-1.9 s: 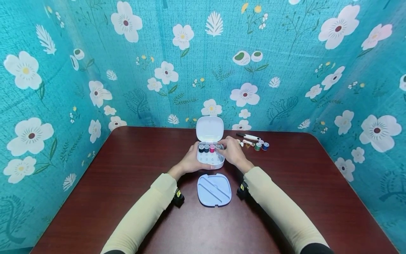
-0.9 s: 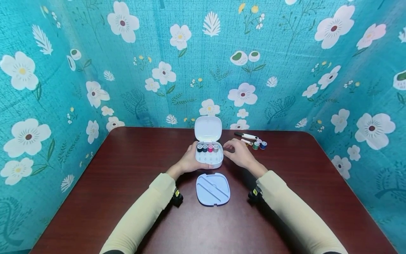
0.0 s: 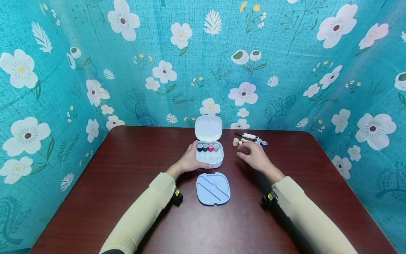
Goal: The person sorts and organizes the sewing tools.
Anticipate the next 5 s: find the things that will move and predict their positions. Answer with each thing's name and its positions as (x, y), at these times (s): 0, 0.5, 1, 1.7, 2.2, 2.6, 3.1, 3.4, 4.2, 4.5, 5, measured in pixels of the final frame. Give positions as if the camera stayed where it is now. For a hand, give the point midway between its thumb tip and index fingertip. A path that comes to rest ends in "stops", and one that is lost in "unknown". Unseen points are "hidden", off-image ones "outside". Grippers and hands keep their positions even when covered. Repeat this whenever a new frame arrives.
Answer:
dark blue thread spool: (265, 145) hidden hidden (264, 145) (263, 145) (264, 145) (263, 146) (262, 146) (254, 147) (249, 147) (240, 147)
right hand: (242, 151) (251, 149) (262, 146) (272, 145) (273, 145) (270, 144) (266, 144) (265, 145) (258, 147) (253, 147) (244, 146)

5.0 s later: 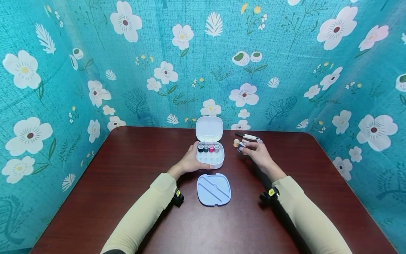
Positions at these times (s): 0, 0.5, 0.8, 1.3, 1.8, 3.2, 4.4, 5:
dark blue thread spool: (241, 147) (234, 148) (230, 148) (222, 148) (213, 147) (202, 151) stops
right hand: (245, 147) (237, 146) (232, 147) (224, 148) (215, 147) (205, 153) (208, 154) (217, 153)

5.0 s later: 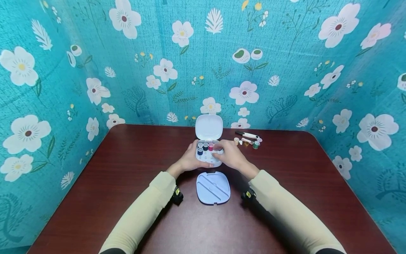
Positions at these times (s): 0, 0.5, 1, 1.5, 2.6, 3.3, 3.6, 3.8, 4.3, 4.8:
peach thread spool: (236, 140) (236, 140) (236, 140) (236, 140) (236, 141) (232, 141) (230, 141) (229, 141) (228, 143) (224, 145)
right hand: (216, 152) (225, 151) (238, 149) (244, 144) (240, 140) (236, 140) (235, 140) (234, 140) (232, 142) (227, 143)

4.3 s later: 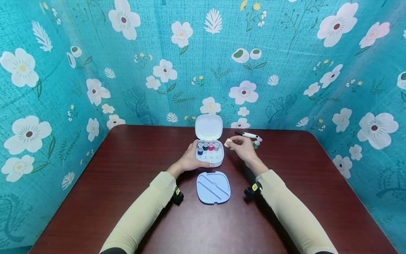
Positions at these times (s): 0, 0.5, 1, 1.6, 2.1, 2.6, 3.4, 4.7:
peach thread spool: (228, 143) (224, 144) (217, 144) (210, 146) (209, 148) (207, 149) stops
right hand: (231, 141) (227, 143) (221, 143) (213, 146) (211, 148) (209, 149) (208, 149) (212, 152)

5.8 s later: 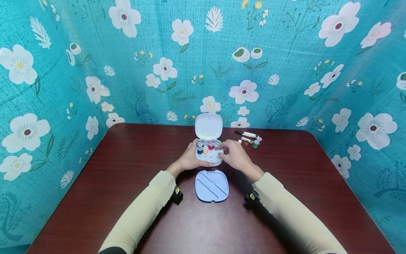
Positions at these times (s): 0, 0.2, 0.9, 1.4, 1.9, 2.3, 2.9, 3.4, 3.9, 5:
green thread spool: (256, 144) (256, 144) (256, 144) (256, 144) (256, 144) (256, 144) (256, 144) (252, 144) (245, 144) (228, 146)
right hand: (222, 151) (224, 152) (238, 150) (250, 150) (260, 150) (264, 145) (261, 143) (256, 142) (250, 141) (233, 145)

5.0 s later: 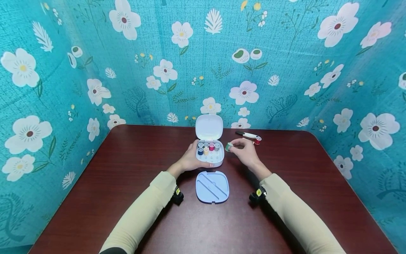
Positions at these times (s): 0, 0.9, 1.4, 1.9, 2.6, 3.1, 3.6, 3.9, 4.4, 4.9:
green thread spool: (228, 147) (218, 147) (212, 148) stops
right hand: (233, 146) (222, 146) (215, 147) stops

